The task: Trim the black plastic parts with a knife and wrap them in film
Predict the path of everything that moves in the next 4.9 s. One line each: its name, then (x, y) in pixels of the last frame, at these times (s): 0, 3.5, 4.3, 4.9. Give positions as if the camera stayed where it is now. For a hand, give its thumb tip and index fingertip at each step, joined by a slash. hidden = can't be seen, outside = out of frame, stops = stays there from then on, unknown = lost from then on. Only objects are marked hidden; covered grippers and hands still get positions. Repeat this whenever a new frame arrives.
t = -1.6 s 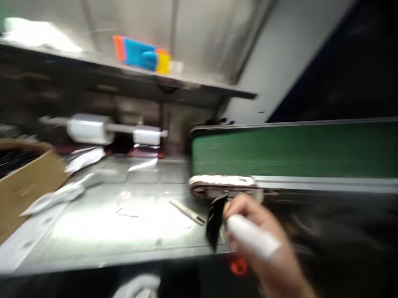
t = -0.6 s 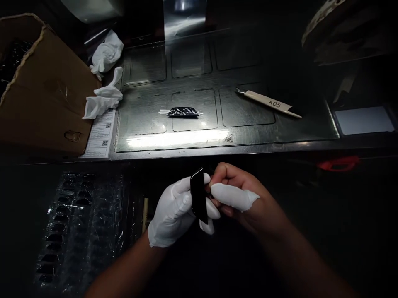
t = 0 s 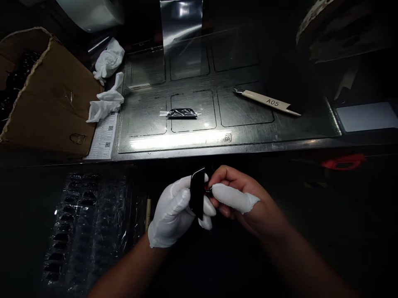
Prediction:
beige utility knife marked A05: (267, 101) (255, 104) (195, 197) (194, 196)
glossy black plastic part: (198, 194) (176, 186) (163, 208) (168, 208)
left hand: (186, 186)/(209, 178) (176, 182)/(182, 170) (152, 207)/(173, 185) (163, 206)/(183, 184)
right hand: (212, 187)/(212, 189) (277, 102)/(259, 86) (186, 234)/(178, 211) (201, 224)/(202, 211)

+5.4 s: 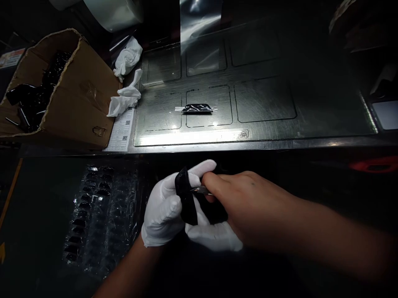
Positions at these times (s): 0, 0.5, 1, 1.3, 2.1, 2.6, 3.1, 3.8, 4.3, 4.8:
beige utility knife marked A05: (207, 191) (206, 195) (209, 193) (208, 193) (218, 211) (230, 173) (227, 178) (231, 178) (223, 183) (224, 189)
glossy black plastic part: (186, 197) (187, 197) (191, 198) (190, 200) (191, 197) (212, 200) (212, 199) (207, 190) (204, 191) (205, 188)
left hand: (180, 195)/(197, 175) (181, 196)/(199, 180) (186, 196)/(202, 175) (186, 198)/(203, 181) (186, 193)/(204, 174) (218, 204)/(223, 187) (224, 202)/(223, 184) (212, 190)/(217, 171) (215, 196)/(214, 168) (211, 190)/(216, 172)
right hand: (200, 222)/(218, 204) (204, 218)/(219, 206) (222, 213)/(223, 206) (210, 220)/(219, 205) (216, 231)/(225, 222) (265, 181)/(218, 158) (257, 182)/(216, 162) (272, 186)/(231, 173) (261, 192)/(223, 183) (263, 197)/(226, 191)

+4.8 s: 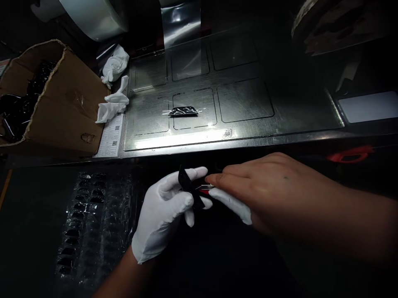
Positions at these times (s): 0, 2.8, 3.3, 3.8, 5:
beige utility knife marked A05: (210, 187) (280, 98) stops
glossy black plastic part: (190, 187) hidden hidden hidden (189, 176)
red air blow gun: (351, 155) hidden hidden (339, 225) (353, 137)

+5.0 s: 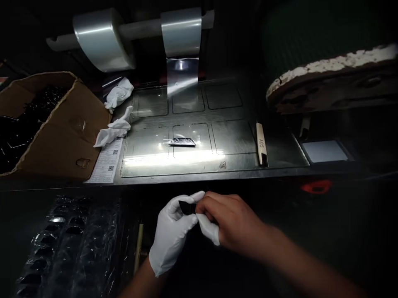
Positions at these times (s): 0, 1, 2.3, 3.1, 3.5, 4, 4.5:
beige utility knife marked A05: (261, 144) (261, 144) (261, 144) (213, 145) (185, 151) (241, 150) (251, 143)
glossy black plastic part: (188, 208) (237, 141) (187, 149) stops
film-wrapped black plastic part: (182, 142) (187, 141) (193, 161) (190, 161) stops
clear film strip from narrow roll: (183, 79) (183, 79) (187, 104) (185, 108) stops
left hand: (200, 214)/(193, 202) (178, 142)/(179, 145) (178, 173)/(183, 161) (167, 153)/(169, 143) (170, 154)/(173, 148) (172, 157)/(173, 149) (183, 163)/(191, 161)
right hand: (209, 219)/(200, 218) (245, 153)/(246, 154) (218, 151)/(210, 150) (233, 152)/(210, 141) (207, 148)/(182, 147) (277, 150)/(240, 146) (270, 151)/(262, 137)

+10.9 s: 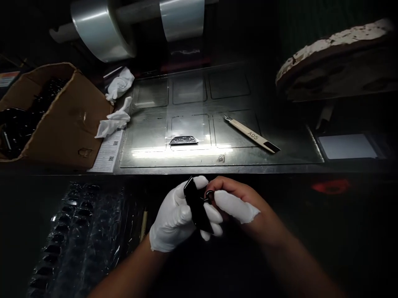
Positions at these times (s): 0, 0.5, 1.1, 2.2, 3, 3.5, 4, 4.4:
beige utility knife marked A05: (252, 134) (252, 134) (252, 134) (252, 134) hidden hidden (240, 134) (204, 186)
glossy black plastic part: (198, 205) (207, 208) (206, 218) (207, 210) hidden hidden (164, 201) (153, 211)
left hand: (187, 205)/(204, 179) (194, 203)/(215, 182) (195, 214)/(218, 191) (210, 221)/(216, 200) unknown
right hand: (213, 191)/(209, 200) (223, 198)/(215, 203) (222, 205)/(214, 212) (221, 203)/(213, 201) unknown

